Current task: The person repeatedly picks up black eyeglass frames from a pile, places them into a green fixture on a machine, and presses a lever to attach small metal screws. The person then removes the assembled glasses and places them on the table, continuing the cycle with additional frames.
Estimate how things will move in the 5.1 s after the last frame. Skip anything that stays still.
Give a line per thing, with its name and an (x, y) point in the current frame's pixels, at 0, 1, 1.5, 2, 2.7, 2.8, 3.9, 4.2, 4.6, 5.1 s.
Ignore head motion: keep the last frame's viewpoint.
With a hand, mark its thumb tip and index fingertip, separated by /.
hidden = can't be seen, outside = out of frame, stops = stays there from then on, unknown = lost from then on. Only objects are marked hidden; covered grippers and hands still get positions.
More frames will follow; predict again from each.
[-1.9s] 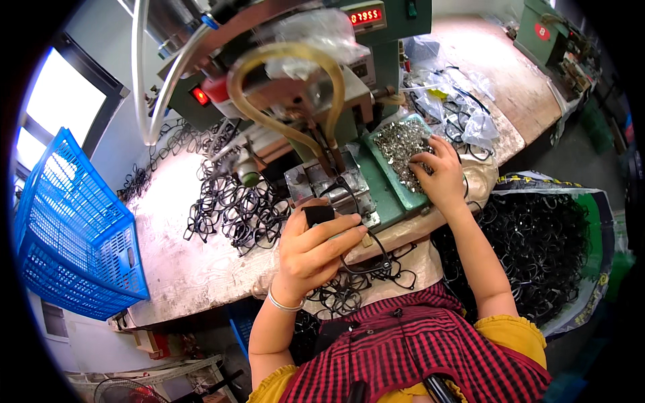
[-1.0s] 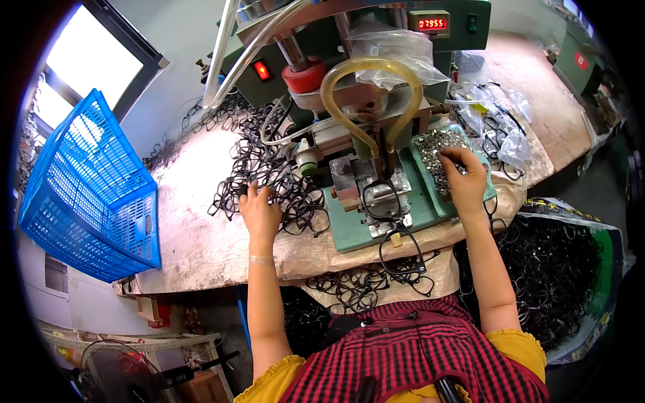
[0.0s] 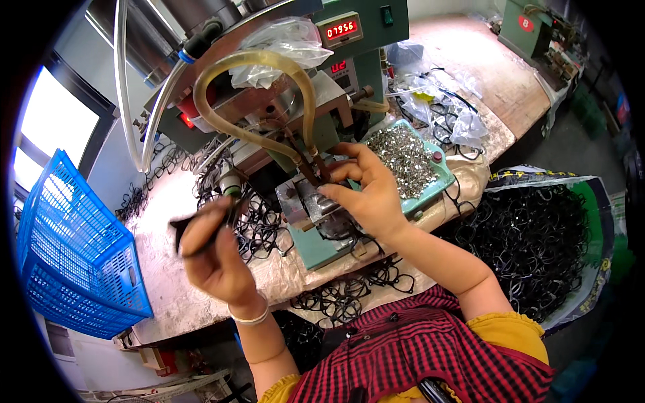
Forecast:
black eyeglass frame: (210, 220) (344, 241) (344, 241) (344, 241) hidden hidden hidden hidden hidden hidden
black eyeglass frame: hidden hidden (195, 237) (215, 240) (298, 281) (315, 284) (346, 240) stops
black eyeglass frame: hidden hidden hidden hidden hidden hidden hidden hidden (221, 225) (218, 260)
left hand: (217, 226)/(212, 210) (323, 281)/(315, 266) (231, 240)/(228, 230) (233, 250)/(232, 246) (273, 251)/(297, 272) (301, 250)/(323, 274) (228, 270)/(229, 268) (248, 227)/(250, 222) (229, 229)/(231, 220) (186, 247)/(209, 248)
right hand: (327, 188)/(335, 151) (397, 160)/(400, 152) (404, 147)/(403, 142) (388, 177)/(387, 168) (333, 195)/(334, 162) (335, 198)/(332, 165) (417, 153)/(414, 149) (394, 146)/(391, 140) (400, 180)/(396, 170) (331, 187)/(340, 152)

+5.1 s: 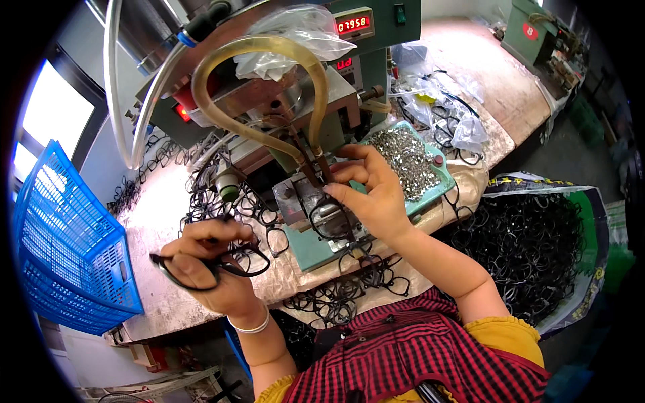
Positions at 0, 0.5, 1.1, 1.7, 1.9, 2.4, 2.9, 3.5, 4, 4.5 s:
black eyeglass frame: (212, 265) (281, 263) (342, 241) (342, 246) (342, 246) (342, 246) (342, 246) hidden hidden hidden
black eyeglass frame: hidden hidden hidden hidden (201, 228) (207, 221) (210, 238) (350, 239) (339, 261) (339, 261)
left hand: (178, 251)/(203, 252) (316, 276)/(309, 263) (345, 218)/(358, 234) (188, 249)/(188, 251) (217, 224)/(210, 228) (210, 212)/(213, 210) (204, 244)/(205, 232) (350, 252)/(354, 243) (317, 290)/(314, 270) (249, 242)/(243, 240)
right hand: (331, 189)/(341, 152) (419, 202)/(426, 184) (389, 180)/(389, 173) (402, 158)/(402, 153) (396, 159)/(393, 152) (371, 184)/(365, 169) (331, 190)/(338, 153) (406, 177)/(406, 167) (375, 173)/(375, 168) (392, 161)/(391, 153)

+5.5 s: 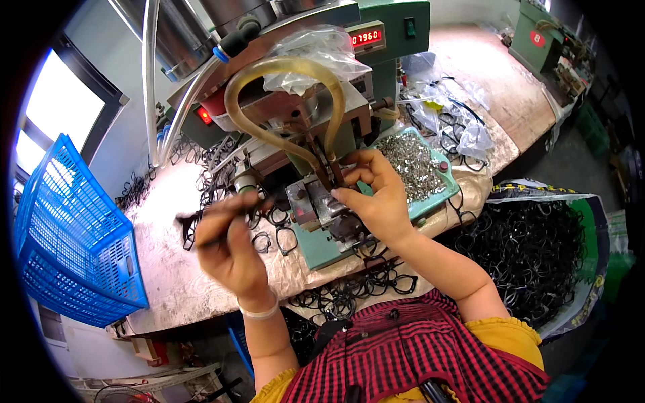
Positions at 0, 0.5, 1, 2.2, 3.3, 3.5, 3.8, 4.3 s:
black eyeglass frame: (227, 214) (356, 244) (353, 245) (353, 245) hidden hidden hidden hidden
black eyeglass frame: hidden hidden hidden (241, 241) (353, 235) (365, 239) stops
left hand: (234, 222)/(231, 208) (358, 251)/(361, 243) (329, 286)/(320, 275) (227, 241)/(232, 243) (394, 269)/(371, 273) (383, 290)/(366, 279) (213, 256)/(202, 250) (231, 230)/(230, 222)
right hand: (340, 193)/(346, 164) (411, 179)/(413, 169) (420, 165)/(421, 160) (352, 188)/(353, 170) (427, 149)/(426, 146) (415, 164)/(414, 157) (423, 157)/(421, 150) (428, 179)/(428, 173)

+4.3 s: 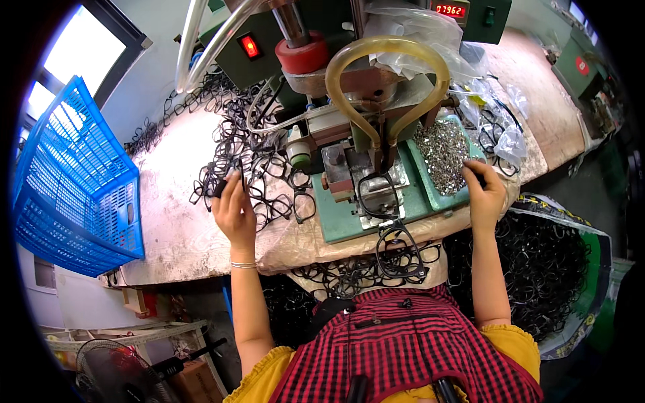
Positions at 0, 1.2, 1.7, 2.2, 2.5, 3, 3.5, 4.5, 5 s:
black eyeglass frame: (232, 181) (385, 224) (387, 224) (387, 224) (387, 224) (387, 224) hidden hidden hidden
black eyeglass frame: hidden hidden (197, 197) (212, 200) (214, 198) (260, 200) (390, 211) (385, 227) (385, 227)
black eyeglass frame: hidden hidden hidden hidden hidden hidden hidden (206, 189) (194, 174)
left hand: (244, 188)/(244, 179) (385, 234)/(397, 223) (309, 222)/(300, 206) (221, 206)/(219, 207) (214, 195)/(214, 199) (233, 197)/(240, 205) (422, 253)/(398, 257) (219, 195)/(212, 187) (184, 164)/(191, 172)
right hand: (464, 170)/(465, 164) (450, 159)/(455, 153) (455, 148)/(453, 143) (480, 159)/(479, 152) (442, 146)/(441, 137) (391, 164)/(408, 130) (438, 160)/(441, 145) (451, 139)/(451, 133) (457, 145)/(456, 136)

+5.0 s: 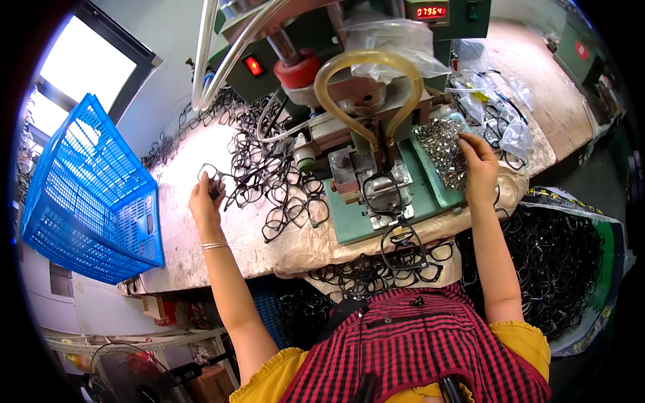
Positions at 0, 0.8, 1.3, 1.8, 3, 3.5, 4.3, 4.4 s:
black eyeglass frame: (214, 182) (222, 226) (392, 218) hidden (391, 223) hidden hidden hidden
black eyeglass frame: hidden hidden hidden hidden hidden (371, 282) (411, 221) (411, 221)
left hand: (204, 173)/(210, 180) (212, 237)/(220, 219) (378, 236)/(394, 229) (373, 242)/(370, 223) (356, 200)/(373, 187) (370, 239)/(374, 230) (347, 252)/(347, 239) (321, 253)/(314, 242)
right hand: (462, 143)/(461, 134) (389, 179)/(398, 141) (452, 157)/(456, 153) (429, 134)/(434, 132) (396, 163)/(404, 136) (387, 174)/(397, 138) (462, 147)/(461, 140) (474, 150)/(473, 145)

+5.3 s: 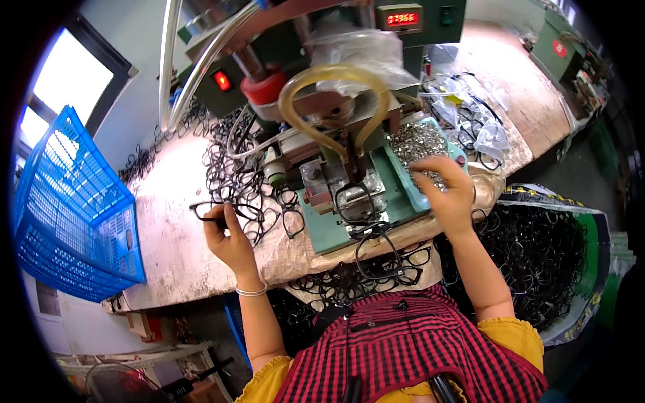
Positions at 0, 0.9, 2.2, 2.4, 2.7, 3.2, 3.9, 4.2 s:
black eyeglass frame: (226, 212) (363, 239) (365, 231) (365, 231) (365, 231) hidden hidden hidden
black eyeglass frame: (258, 228) (258, 228) (251, 221) (237, 234) (264, 217) (319, 234) (256, 194) (363, 258)
left hand: (228, 206)/(228, 207) (354, 244)/(362, 233) (246, 231)/(242, 231) (216, 224)/(224, 222) (252, 221)/(262, 216) (364, 307)/(322, 284) (244, 177)/(251, 193) (377, 269)/(352, 262)
right hand: (419, 175)/(419, 165) (396, 170)/(395, 149) (445, 170)/(445, 162) (444, 184)/(443, 175) (373, 172)/(372, 157) (353, 176)/(362, 142) (354, 176)/(367, 139) (392, 177)/(389, 152)

